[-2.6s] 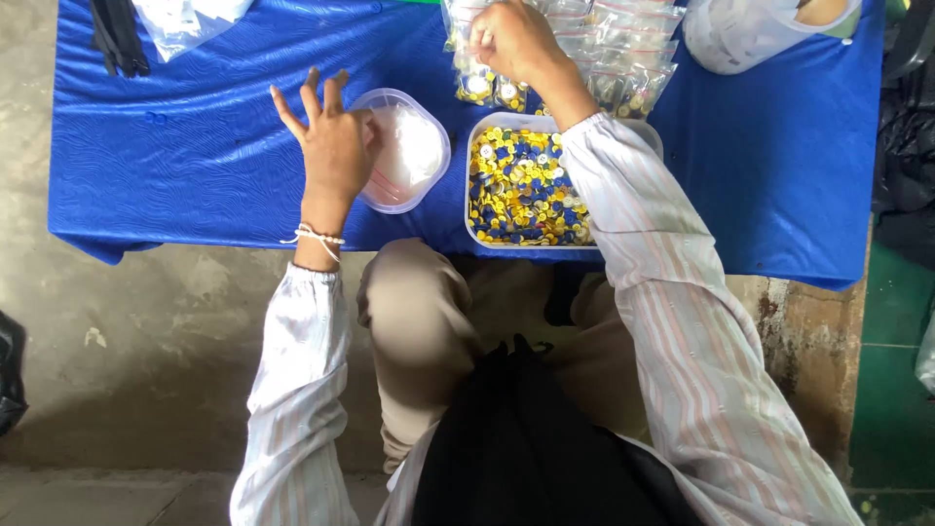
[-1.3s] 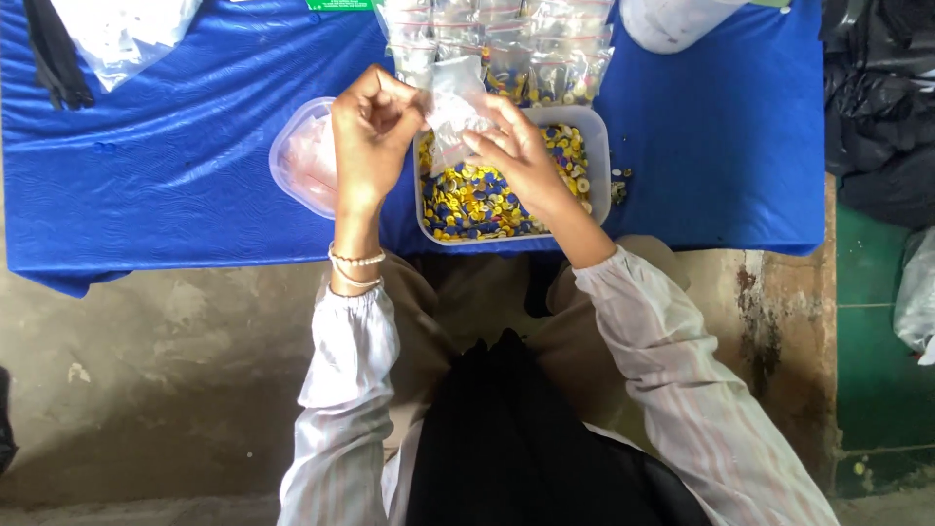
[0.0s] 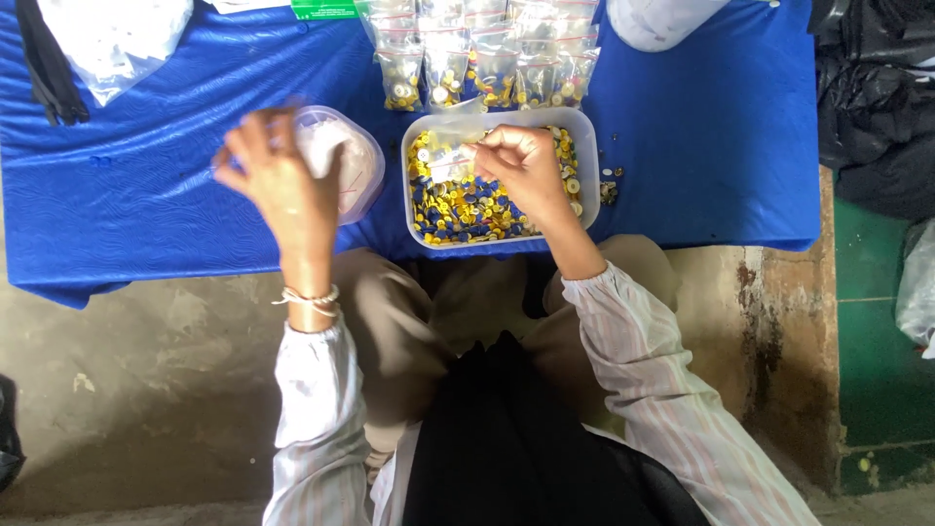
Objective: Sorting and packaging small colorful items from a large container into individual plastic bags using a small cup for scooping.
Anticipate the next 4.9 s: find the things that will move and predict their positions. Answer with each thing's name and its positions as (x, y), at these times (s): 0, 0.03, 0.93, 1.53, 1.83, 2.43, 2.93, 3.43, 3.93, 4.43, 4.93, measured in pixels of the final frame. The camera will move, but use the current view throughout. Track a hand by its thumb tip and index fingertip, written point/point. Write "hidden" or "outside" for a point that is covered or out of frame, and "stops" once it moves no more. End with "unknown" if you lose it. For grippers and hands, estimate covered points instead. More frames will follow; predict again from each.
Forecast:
small clear zip bag: (456, 142) (462, 139) (467, 118) (477, 120) (478, 132) (482, 134) (439, 109) (452, 120) (489, 156) stops
left hand: (351, 161)/(308, 123) (365, 153)/(324, 121) (476, 137)/(475, 140) (492, 142)/(480, 151) (455, 142)/(460, 125) (495, 138)/(487, 119) (472, 123)/(431, 80) (483, 133)/(453, 93) (510, 180)/(500, 136) stops
right hand: (469, 145)/(468, 154) (472, 147)/(473, 156) (494, 137)/(484, 125) (490, 127)/(489, 118) (485, 146)/(493, 126) (482, 145)/(491, 134) (475, 196)/(506, 200) (473, 205)/(474, 209) (522, 139)/(519, 135) (513, 141)/(514, 130) (510, 138)/(512, 132)

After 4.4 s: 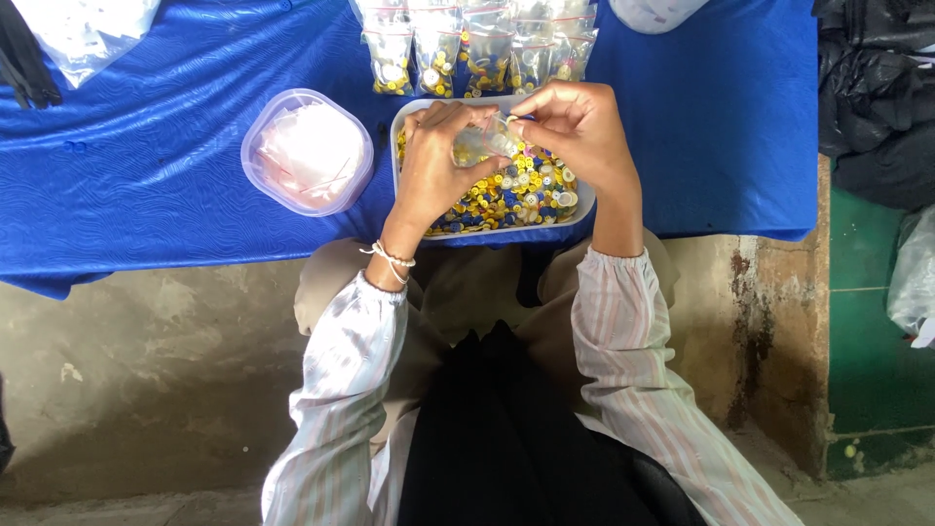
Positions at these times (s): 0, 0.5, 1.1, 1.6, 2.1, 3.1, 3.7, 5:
small clear zip bag: (484, 137) (487, 137) (487, 135) (439, 91) (449, 97) (488, 132) stops
left hand: (511, 163)/(497, 116) (507, 159)/(493, 114) (505, 157)/(489, 115) (465, 106)/(431, 70) (474, 115)/(444, 69) (506, 156)/(492, 107) stops
right hand: (508, 125)/(510, 113) (506, 121)/(507, 115) (502, 117)/(502, 117) (496, 134)/(491, 138) (445, 208)/(450, 208) (513, 111)/(517, 103) (509, 114)/(513, 103) (514, 106)/(519, 101)

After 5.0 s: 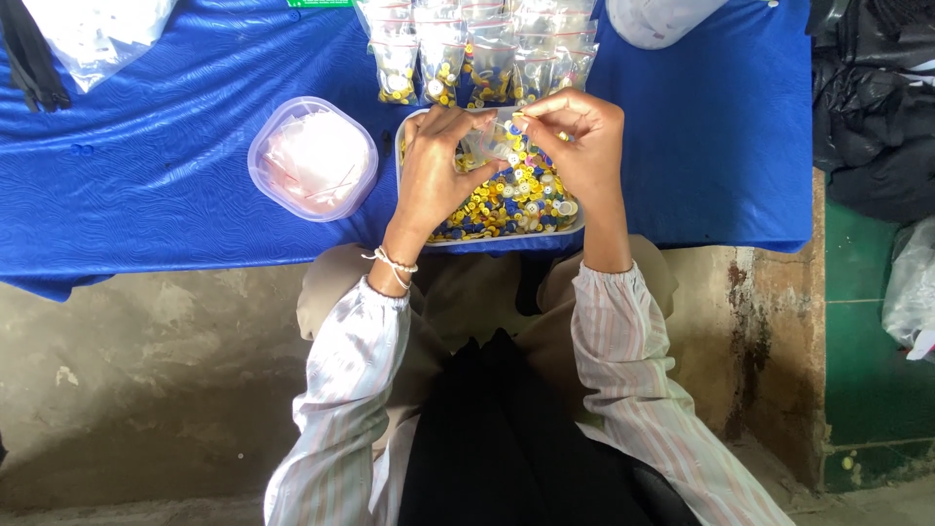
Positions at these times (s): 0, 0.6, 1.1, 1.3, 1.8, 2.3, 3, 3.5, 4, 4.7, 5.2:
small clear zip bag: (489, 139) (490, 139) (491, 139) (491, 138) (453, 106) (454, 109) (483, 137) (490, 139) (491, 138) (494, 139) (485, 133)
left hand: (505, 164)/(494, 119) (506, 163)/(495, 116) (507, 164)/(495, 118) (505, 163)/(493, 122) (477, 125)/(448, 82) (477, 128)/(452, 86) (501, 160)/(486, 117) (507, 163)/(496, 118) (508, 160)/(494, 118) (503, 160)/(494, 119) (503, 157)/(486, 111)
right hand: (517, 116)/(522, 112) (513, 119)/(517, 116) (505, 123)/(508, 116) (501, 128)/(506, 117) (450, 192)/(464, 209) (434, 210)/(442, 202) (524, 124)/(525, 116) (514, 123)/(515, 115) (513, 125)/(513, 117) (507, 128)/(506, 121) (524, 119)/(515, 97)

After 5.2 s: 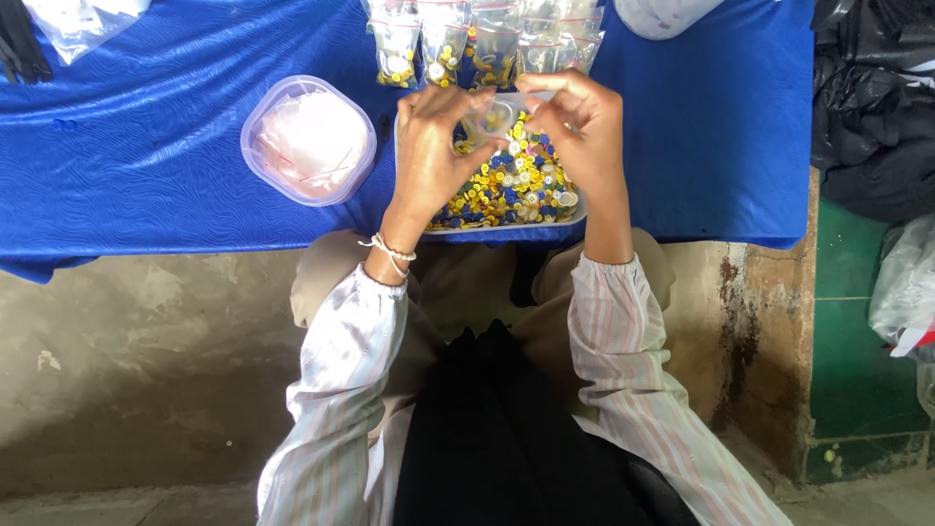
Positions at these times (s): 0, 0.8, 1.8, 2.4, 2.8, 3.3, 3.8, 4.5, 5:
small clear zip bag: (489, 118) (462, 91) (484, 113) (489, 114) (470, 97) (467, 98) (478, 108) (496, 127) (495, 129)
left hand: (507, 144)/(491, 95) (484, 107)/(461, 66) (498, 137)/(482, 94) (502, 141)/(487, 91) (496, 116)/(470, 70) (492, 115)/(469, 70) (497, 132)/(476, 96) (511, 152)/(500, 101) (511, 155)/(499, 105)
right hand: (531, 105)/(522, 81) (421, 202)/(430, 179) (526, 105)/(519, 92) (529, 90)/(519, 83) (463, 177)/(477, 197) (436, 186)/(449, 190) (520, 134)/(519, 133) (515, 116)/(514, 104) (508, 115)/(512, 96)

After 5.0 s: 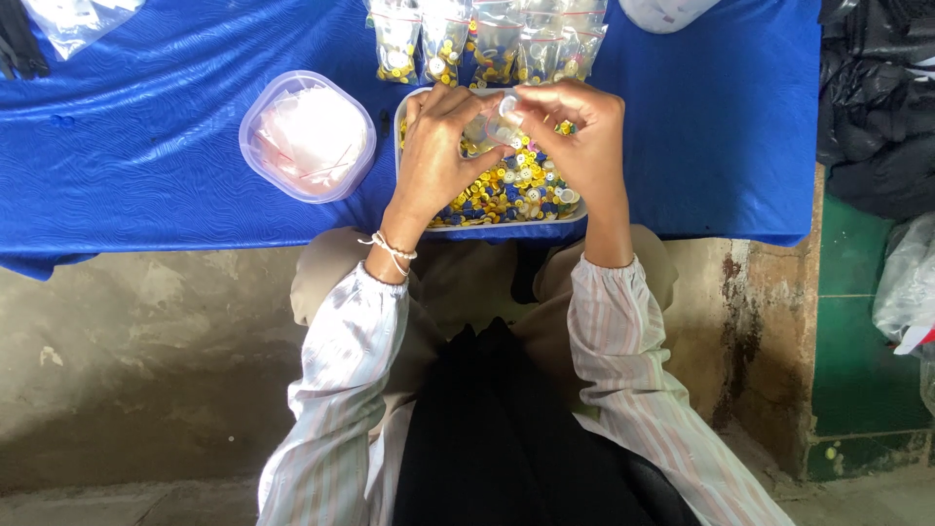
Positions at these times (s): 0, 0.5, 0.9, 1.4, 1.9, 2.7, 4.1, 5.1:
small clear zip bag: (495, 124) (472, 93) (472, 94) (473, 98) (499, 120) (500, 121) (469, 93) (489, 121)
left hand: (512, 151)/(500, 99) (487, 110)/(471, 56) (494, 112)/(470, 59) (498, 117)/(474, 65) (515, 142)/(504, 95) (516, 144)/(505, 93) (490, 110)/(467, 60) (510, 141)/(500, 95)
right hand: (508, 110)/(512, 90) (490, 136)/(488, 150) (448, 168)/(457, 170) (519, 127)/(518, 119) (534, 112)/(533, 104) (521, 117)/(523, 100) (445, 171)/(451, 175) (534, 109)/(536, 101)

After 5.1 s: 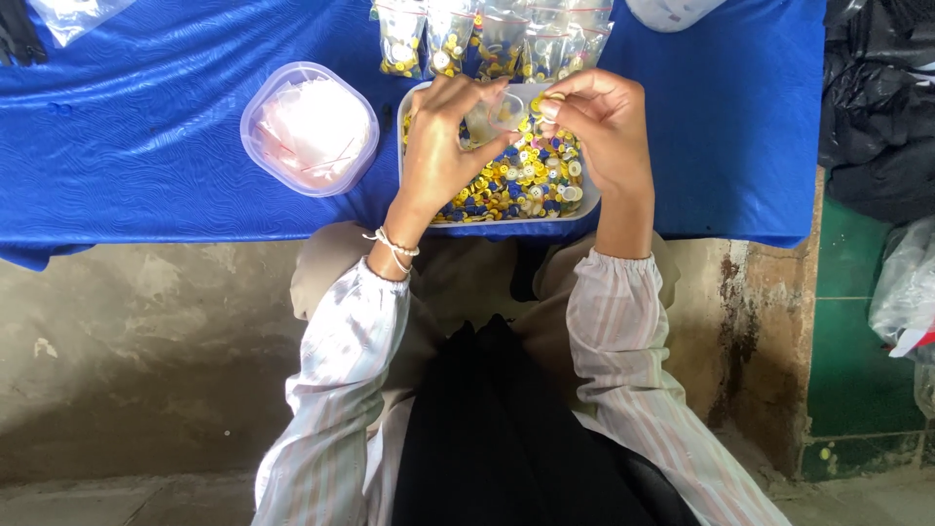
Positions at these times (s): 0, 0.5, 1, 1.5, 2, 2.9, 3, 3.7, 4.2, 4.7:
small clear zip bag: (495, 115) (499, 115) (497, 116) (498, 116) (498, 116) (500, 118) (501, 118) (500, 119) (475, 81) (467, 87)
left hand: (516, 136)/(507, 88) (519, 135)/(508, 89) (518, 137)/(508, 89) (518, 135)/(508, 88) (517, 137)/(507, 85) (519, 141)/(509, 89) (519, 141)/(509, 87) (519, 146)/(510, 93) (492, 104)/(475, 53) (473, 91)/(457, 51)
right hand: (540, 103)/(543, 95) (529, 105)/(531, 95) (534, 100)/(539, 92) (527, 104)/(532, 95) (531, 100)/(535, 93) (524, 104)/(531, 85) (524, 101)/(529, 88) (514, 100)/(536, 87) (527, 84)/(525, 93) (455, 179)/(461, 184)

